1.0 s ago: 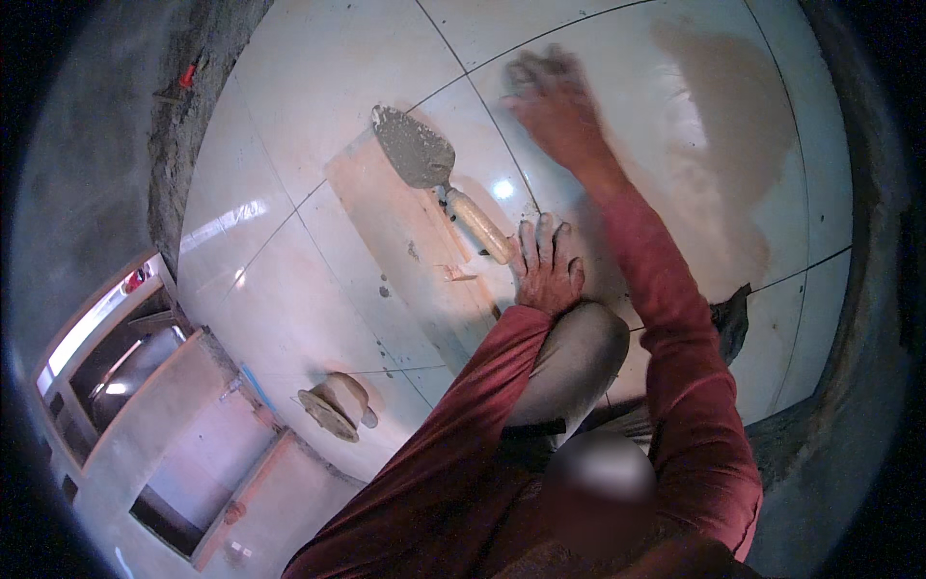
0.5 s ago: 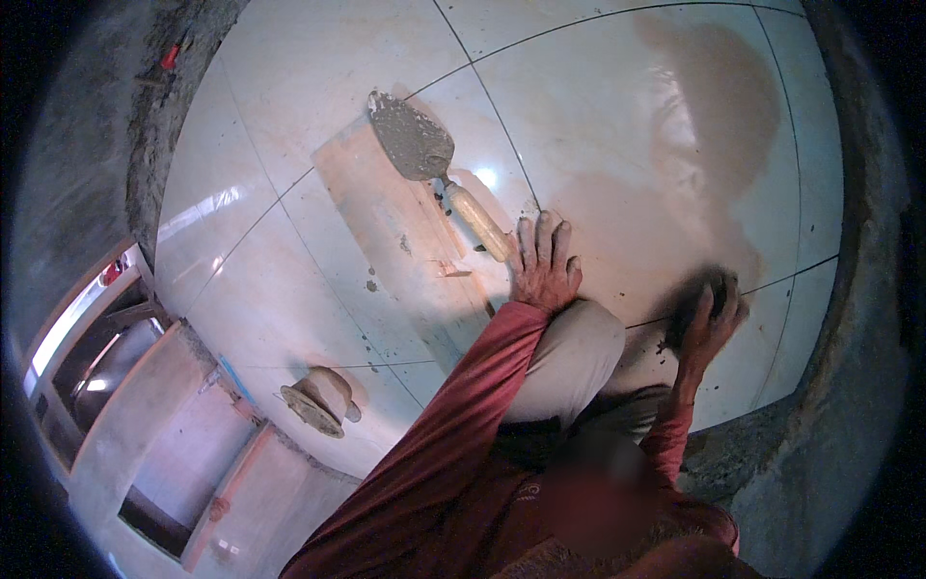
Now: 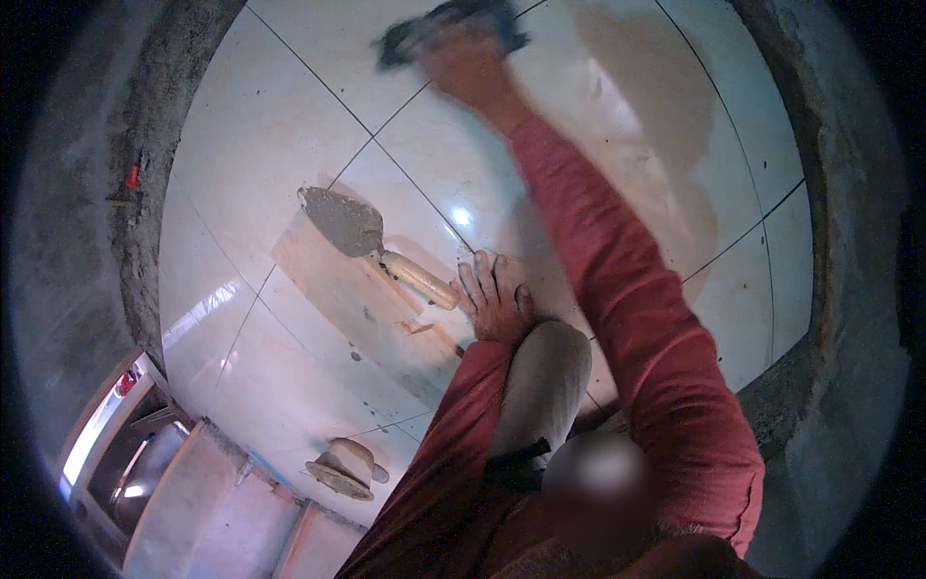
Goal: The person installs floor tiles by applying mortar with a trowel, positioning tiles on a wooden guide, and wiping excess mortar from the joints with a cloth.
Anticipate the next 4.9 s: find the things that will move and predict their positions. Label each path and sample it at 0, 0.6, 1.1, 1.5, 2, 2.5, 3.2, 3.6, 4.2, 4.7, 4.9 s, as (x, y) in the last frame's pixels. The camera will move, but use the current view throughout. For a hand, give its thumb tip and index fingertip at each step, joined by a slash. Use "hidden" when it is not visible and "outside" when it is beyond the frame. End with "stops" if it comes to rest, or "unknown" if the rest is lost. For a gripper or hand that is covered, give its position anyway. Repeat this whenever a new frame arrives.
dark grey cloth: (451, 26) (758, 187) (703, 249) (645, 303) (668, 363) (631, 406) (622, 463) (658, 394) (644, 395) (618, 415) (645, 473)
left hand: (520, 289)/(495, 262) (506, 282)/(484, 258) (515, 272)/(492, 243) (506, 275)/(482, 245) (512, 266)/(491, 238) (491, 243)/(470, 217) (640, 351)/(647, 324) (645, 355)/(654, 328) (472, 355)/(458, 333) (454, 359)/(432, 338) (456, 359)/(434, 340)
right hand: (426, 62)/(423, 48) (743, 207)/(760, 197) (759, 189)/(781, 172) (592, 284)/(609, 254) (640, 324)/(659, 292) (592, 419)/(594, 407) (607, 472)/(613, 454) (648, 397)/(666, 384) (623, 389)/(645, 368) (608, 426)/(617, 410) (658, 453)/(670, 444)

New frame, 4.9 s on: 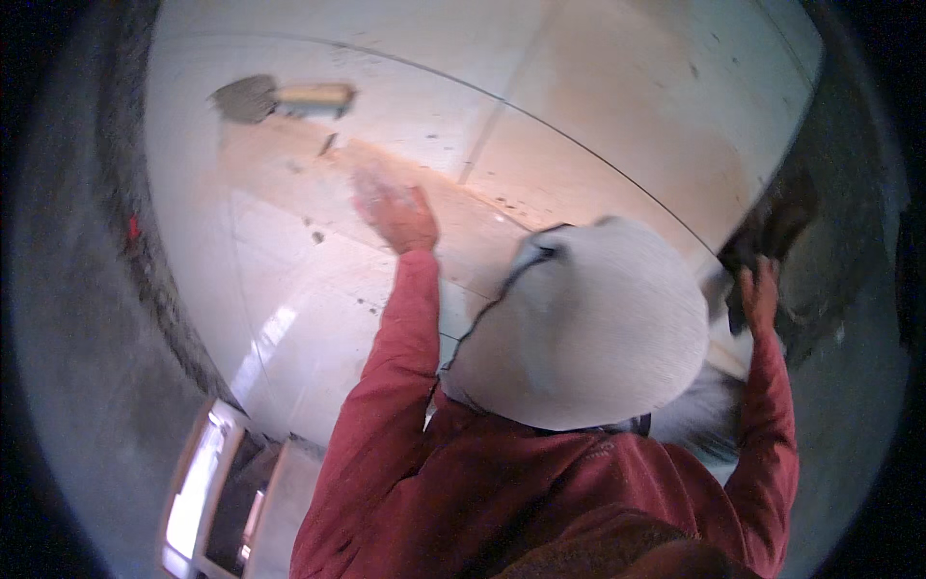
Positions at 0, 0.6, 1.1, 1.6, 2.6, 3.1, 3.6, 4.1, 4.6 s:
dark grey cloth: (738, 297) (314, 31) (605, 168) outside outside (820, 100) (595, 11) (773, 172) hidden
right hand: (743, 264)/(753, 247) (340, 34)/(332, 19) (621, 171)/(606, 142) outside outside (814, 110)/(819, 112) (572, 8)/outside (769, 174)/(780, 169) unknown

